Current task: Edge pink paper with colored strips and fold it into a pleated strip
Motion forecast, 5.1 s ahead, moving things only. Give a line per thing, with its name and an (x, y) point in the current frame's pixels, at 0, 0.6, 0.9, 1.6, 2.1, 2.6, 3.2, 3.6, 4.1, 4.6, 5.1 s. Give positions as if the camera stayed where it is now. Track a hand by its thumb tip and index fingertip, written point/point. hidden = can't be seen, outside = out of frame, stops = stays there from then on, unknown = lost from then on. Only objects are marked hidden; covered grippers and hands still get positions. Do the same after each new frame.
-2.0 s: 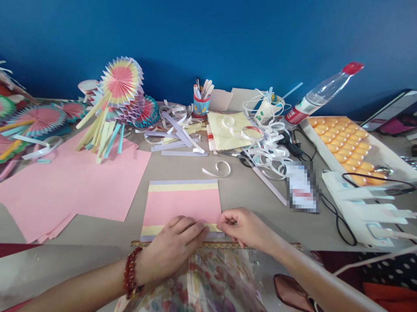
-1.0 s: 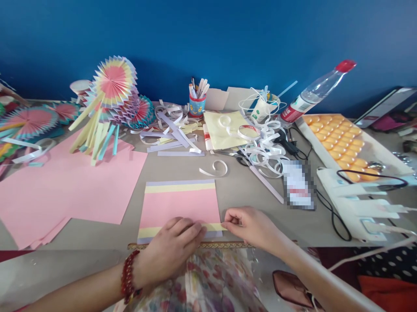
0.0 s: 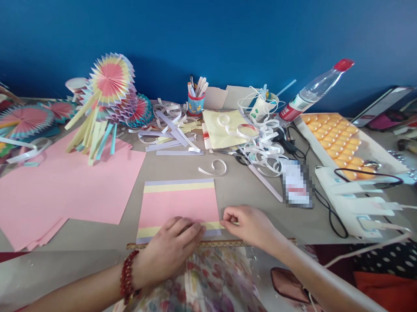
pink paper sheet edged with yellow and purple strips: (179, 208) (179, 208) (179, 208) (182, 210) (181, 208) (175, 174) (175, 176) (176, 174) stops
short yellow paper strip: (222, 225) (222, 225) (229, 225) (220, 229) (218, 226) (205, 184) (203, 189) (203, 190) (207, 190) stops
left hand: (190, 245)/(205, 231) (206, 258)/(215, 235) (206, 257)/(216, 236) (216, 237)/(218, 220) (207, 225)/(215, 228) (196, 183)/(203, 181) (194, 192)/(193, 196) (194, 187)/(204, 185) (193, 192)/(208, 191) stops
right hand: (225, 221)/(229, 228) (226, 221)/(230, 227) (233, 222)/(234, 225) (221, 234)/(214, 218) (220, 233)/(214, 216) (206, 196)/(204, 180) (210, 194)/(205, 185) (209, 195)/(206, 187) (212, 197)/(208, 187) (213, 193)/(208, 186) (215, 189)/(209, 186)

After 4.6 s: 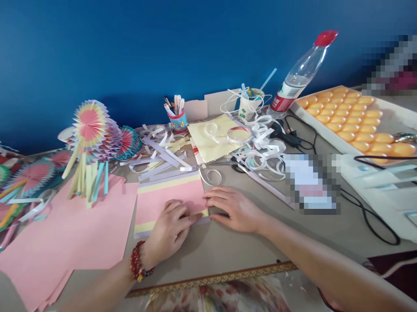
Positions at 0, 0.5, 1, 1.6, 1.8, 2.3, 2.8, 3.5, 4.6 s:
right hand: (212, 215)/(205, 209) (213, 211)/(205, 209) (209, 207)/(206, 208) (208, 208)/(206, 208) (210, 205)/(206, 208) (209, 205)/(205, 207) (208, 210)/(205, 206) (208, 216)/(204, 207) (208, 206)/(205, 207)

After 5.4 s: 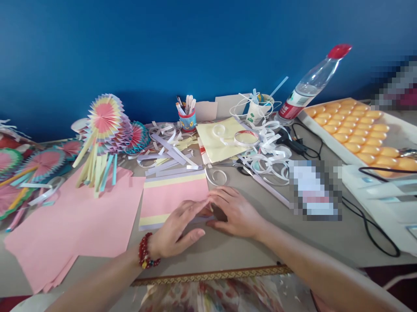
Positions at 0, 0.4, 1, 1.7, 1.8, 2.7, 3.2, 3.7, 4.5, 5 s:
pink paper sheet edged with yellow and purple strips: (175, 198) (173, 199) (173, 199) (172, 201) (173, 201) (175, 206) (182, 210) (177, 209) (193, 215) (198, 210)
short yellow paper strip: (218, 206) (223, 204) (222, 211) (231, 200) (234, 192) hidden hidden hidden hidden hidden
left hand: (203, 229)/(211, 202) (202, 224)/(213, 214) (201, 227)/(211, 215) (202, 225)/(212, 215) (203, 225)/(213, 215) (196, 244)/(205, 222) (170, 220)/(176, 196) (159, 227)/(154, 196) (166, 212)/(167, 190) (166, 203)/(172, 185)
right hand: (209, 223)/(206, 201) (224, 201)/(219, 197) (232, 210)/(228, 214) (243, 202)/(237, 201) (246, 195)/(239, 192) (235, 159)/(229, 158) (228, 177)/(221, 171) (201, 211)/(189, 189) (214, 207)/(208, 185) (211, 198)/(205, 185)

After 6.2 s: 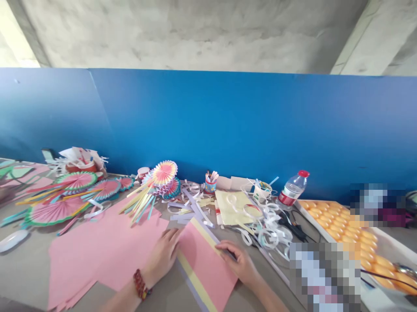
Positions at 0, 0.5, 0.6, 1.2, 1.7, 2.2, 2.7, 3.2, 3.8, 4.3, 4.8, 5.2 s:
pink paper sheet edged with yellow and purple strips: (204, 263) (202, 256) (202, 255) (205, 261) (204, 258) (202, 255) (203, 254) (203, 253) (202, 249) (200, 250) (198, 267) (197, 263)
left hand: (179, 242)/(186, 229) (177, 241)/(180, 227) (178, 241)/(180, 226) (177, 236)/(179, 224) (179, 240)/(181, 225) (175, 233)/(177, 225) (174, 230)/(174, 229) (173, 229)/(173, 229) (171, 228)/(172, 226) (177, 232)/(176, 218) (192, 287)/(196, 258) (187, 300)/(200, 293)
right hand: (220, 252)/(217, 249) (225, 254)/(217, 258) (226, 254)/(218, 257) (227, 250)/(219, 251) (227, 249)/(220, 250) (227, 249)/(220, 250) (229, 248)/(221, 248) (228, 248)/(221, 248) (229, 247)/(221, 247) (228, 257)/(216, 252) (228, 290)/(215, 289) (232, 289)/(215, 282)

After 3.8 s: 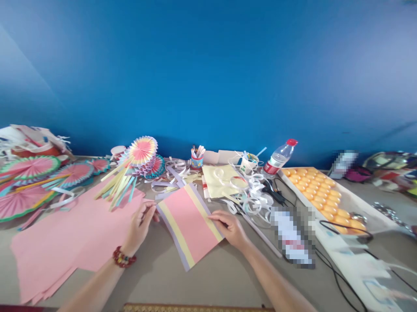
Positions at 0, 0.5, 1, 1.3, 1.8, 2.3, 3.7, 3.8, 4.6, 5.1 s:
pink paper sheet edged with yellow and purple strips: (189, 223) (187, 223) (185, 239) (184, 236) (185, 239) (185, 237) (187, 230) stops
left hand: (155, 207)/(157, 205) (163, 210)/(162, 196) (178, 258)/(182, 232) (174, 270)/(187, 262) (173, 270)/(187, 259) (169, 272)/(186, 260) (164, 267)/(166, 273) (164, 265)/(166, 271) (163, 261)/(163, 266) (164, 261)/(162, 266)
right hand: (216, 218)/(208, 218) (214, 227)/(203, 224) (214, 254)/(201, 254) (218, 253)/(202, 249) (196, 200)/(190, 194) unknown

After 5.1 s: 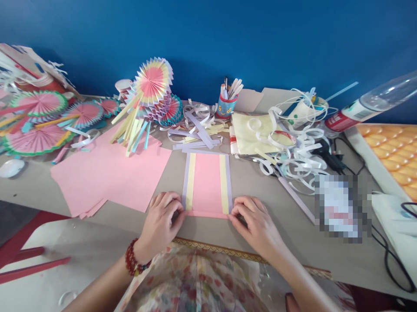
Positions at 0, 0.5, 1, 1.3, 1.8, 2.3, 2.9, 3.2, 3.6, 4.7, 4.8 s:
left hand: (183, 209)/(181, 213) (184, 209)/(182, 213) (184, 209)/(182, 213) (184, 208)/(182, 206) (181, 209)/(186, 199) (181, 209)/(187, 202) (178, 211)/(193, 205) (179, 213)/(194, 207) (178, 214)/(198, 206) (177, 212)/(193, 195) (177, 212)/(194, 196)
right hand: (234, 213)/(236, 219) (234, 213)/(236, 219) (233, 213)/(236, 218) (233, 213)/(237, 218) (234, 213)/(237, 218) (234, 213)/(237, 218) (235, 213)/(237, 218) (234, 213)/(236, 218) (234, 214)/(236, 219) (232, 216)/(218, 215) (230, 217)/(215, 215)

